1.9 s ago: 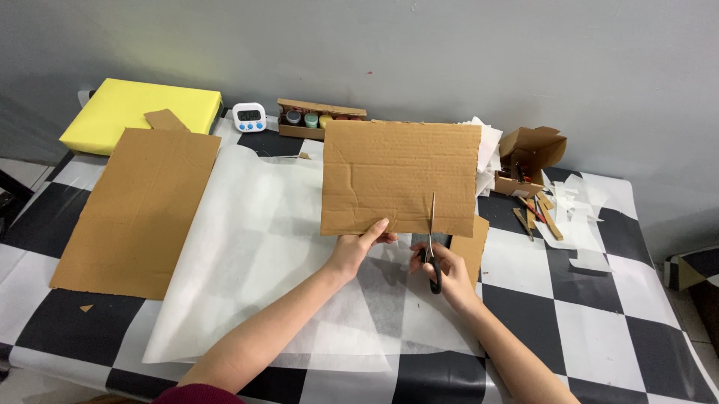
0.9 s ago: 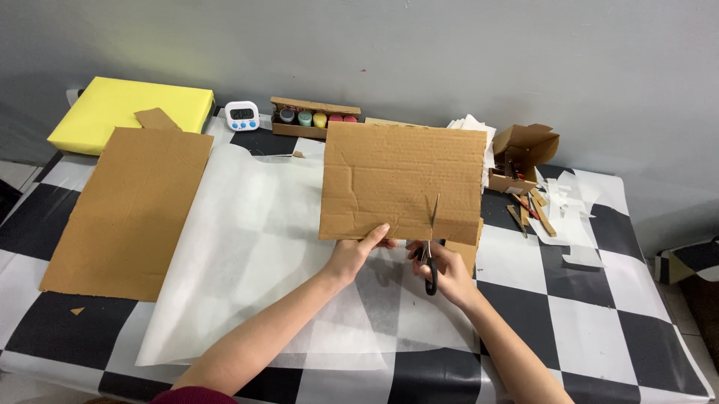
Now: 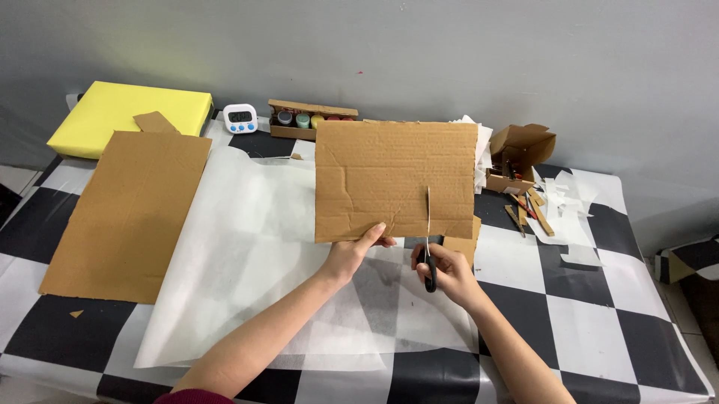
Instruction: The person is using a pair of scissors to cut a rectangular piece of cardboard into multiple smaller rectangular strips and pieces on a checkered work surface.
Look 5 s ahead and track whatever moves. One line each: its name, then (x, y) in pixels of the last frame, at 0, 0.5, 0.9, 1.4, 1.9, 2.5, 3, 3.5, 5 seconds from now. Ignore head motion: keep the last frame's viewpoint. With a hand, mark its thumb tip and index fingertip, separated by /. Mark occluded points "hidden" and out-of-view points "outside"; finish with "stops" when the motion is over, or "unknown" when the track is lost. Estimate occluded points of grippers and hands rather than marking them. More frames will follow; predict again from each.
black-handled scissors: (428, 245) (433, 246) (430, 242) (439, 239) (439, 237) (443, 240) (452, 247) (459, 256) (467, 247)
creased brown cardboard piece: (394, 181) (404, 185) (400, 185) (407, 189) (404, 191) (403, 198) (408, 208) (410, 210) (394, 206)
left hand: (385, 225)/(393, 236) (390, 232)/(394, 242) (387, 229)/(394, 241) (392, 237)/(398, 248) (393, 237)/(401, 247) (372, 193)/(353, 195) (369, 213)/(356, 221) (378, 210)/(362, 222) (370, 201)/(351, 206)
right hand: (412, 263)/(410, 261) (422, 260)/(421, 268) (413, 258)/(412, 263) (433, 251)/(427, 255) (420, 245)/(422, 256) (421, 246)/(434, 258) (435, 256)/(439, 237) (442, 257)/(432, 229) (488, 261)/(448, 273)

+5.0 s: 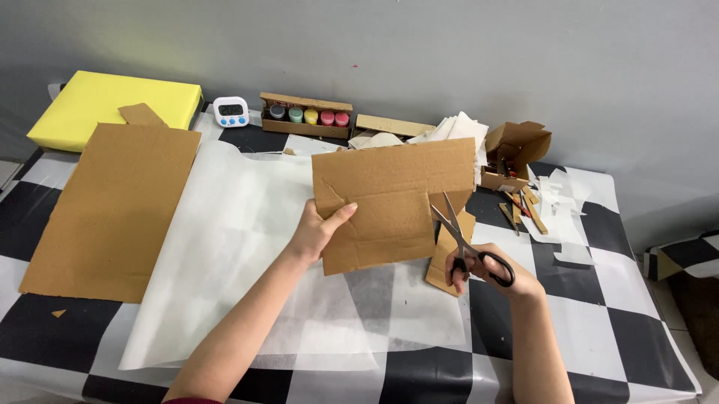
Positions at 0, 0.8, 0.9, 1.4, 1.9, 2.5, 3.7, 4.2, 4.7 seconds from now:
black-handled scissors: (465, 247) (449, 246) (449, 245) (444, 250) (450, 248) (447, 246) (453, 242) stops
creased brown cardboard piece: (391, 204) (404, 218) (404, 217) (406, 221) (409, 224) (407, 222) (412, 231) stops
left hand: (367, 199)/(347, 203) (382, 215)/(366, 220) (382, 213)/(365, 217) (383, 215)/(366, 224) (387, 217)/(365, 228) (383, 215)/(362, 226) (382, 224)/(362, 237) (376, 228)/(360, 239) (380, 232)/(362, 242)
right hand: (486, 261)/(445, 273) (441, 257)/(439, 262) (437, 254)/(432, 256) (430, 260)/(437, 262) (432, 253)/(441, 256) (430, 261)/(441, 261) (437, 244)/(441, 252) (437, 249)/(448, 260) (439, 249)/(453, 262)

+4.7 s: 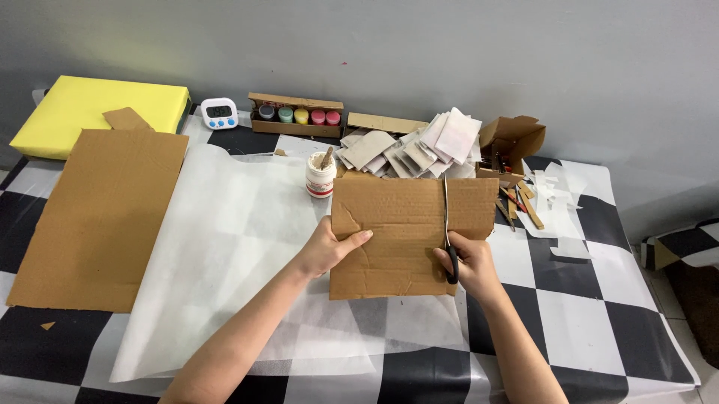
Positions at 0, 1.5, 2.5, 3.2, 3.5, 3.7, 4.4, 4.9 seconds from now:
black-handled scissors: (448, 241) (480, 216) (401, 264) (404, 261) (407, 257) stops
creased brown cardboard piece: (404, 236) (403, 190) (388, 168) (396, 174) stops
left hand: (374, 234)/(355, 245) (374, 227)/(371, 218) (354, 208)/(357, 212) (356, 210)/(370, 219) stops
right hand: (435, 249)/(449, 261) (451, 228)/(459, 217) (392, 284)/(388, 263) (396, 279)/(390, 261) (399, 277)/(393, 260) stops

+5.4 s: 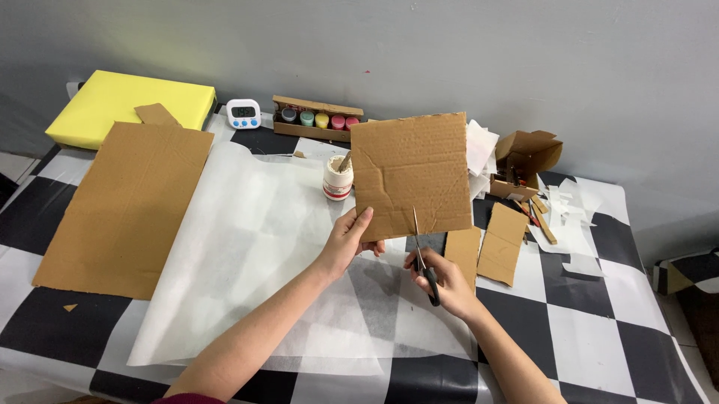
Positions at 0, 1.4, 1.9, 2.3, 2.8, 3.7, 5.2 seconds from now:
creased brown cardboard piece: (411, 176) (409, 175) (412, 183) (410, 182) (416, 187) (407, 196) (413, 207)
left hand: (370, 210)/(384, 219) (370, 210)/(381, 221) (374, 216)/(384, 230) (374, 215)/(383, 231) (382, 219)/(386, 236) (375, 211)/(369, 232) (379, 221)/(369, 242)
right hand: (412, 277)/(406, 265) (409, 278)/(408, 267) (408, 280)/(407, 271) (410, 276)/(410, 270) (412, 273)/(411, 273) (407, 273)/(407, 274) (406, 272)/(415, 250)

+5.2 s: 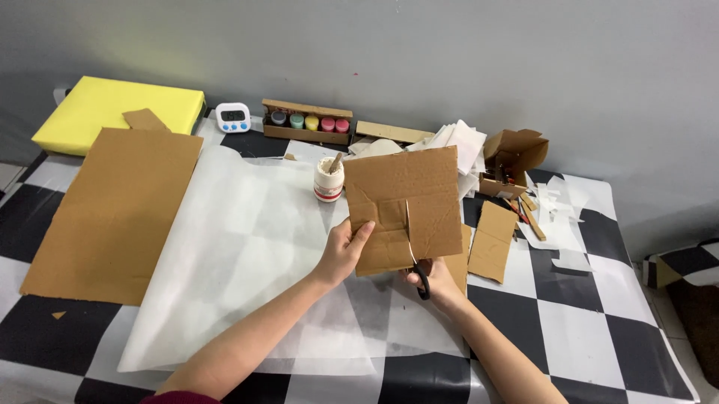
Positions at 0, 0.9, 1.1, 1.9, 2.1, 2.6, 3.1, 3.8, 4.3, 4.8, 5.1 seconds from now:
black-handled scissors: (413, 259) (416, 259) (418, 262) (421, 266) (416, 260) (424, 254) (420, 253) (409, 275) (455, 255) (427, 272) (426, 272)
creased brown cardboard piece: (403, 209) (407, 217) (409, 221) (412, 226) (409, 223) (413, 225) (412, 226) (364, 195) (391, 234) (388, 237) (385, 234)
left hand: (370, 223)/(360, 244) (376, 231)/(365, 251) (378, 232)/(368, 254) (380, 238)/(364, 259) (379, 234)/(362, 255) (383, 241)/(364, 263) (383, 240)/(369, 260) (319, 181)/(326, 186) (360, 217)/(360, 229) (356, 213)/(356, 227) (357, 206)/(353, 226)
right hand: (398, 273)/(407, 252) (400, 274)/(410, 240) (402, 281)/(409, 248) (414, 283)/(423, 282) (399, 264)/(410, 263) (415, 265)/(418, 236) (405, 259)/(414, 245) (426, 305)/(403, 290) (484, 294)/(429, 262) (435, 298)/(418, 300) (435, 296)/(417, 300)

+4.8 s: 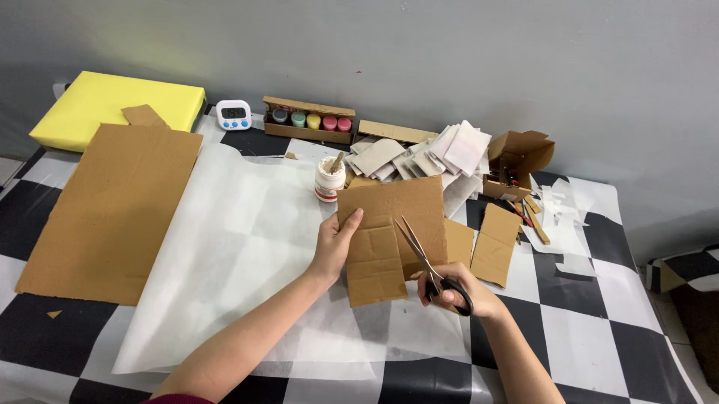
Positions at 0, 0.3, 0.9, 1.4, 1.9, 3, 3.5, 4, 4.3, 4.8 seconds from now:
black-handled scissors: (431, 273) (430, 273) (416, 267) (416, 270) (411, 269) (421, 261) (431, 257) (433, 250) (470, 233) (435, 242)
creased brown cardboard piece: (391, 236) (389, 233) (398, 253) (397, 256) (394, 255) (394, 268) (392, 285) (374, 235) (387, 227) (363, 189)
left hand: (358, 211)/(359, 225) (360, 204)/(356, 225) (377, 226)/(368, 247) (378, 227)/(368, 249) (376, 226)/(366, 245) (393, 234)/(385, 255) (404, 249)/(390, 271) (350, 211)/(355, 229) (375, 219)/(379, 222) (357, 209)/(355, 206)
right hand: (439, 300)/(421, 301) (439, 298)/(420, 301) (405, 290)/(412, 282) (402, 297)/(400, 275) (393, 289)/(404, 285) (402, 273)/(413, 280) (411, 267)/(422, 275) (404, 272)/(415, 253) (438, 241)/(447, 228) (413, 263)/(420, 240)

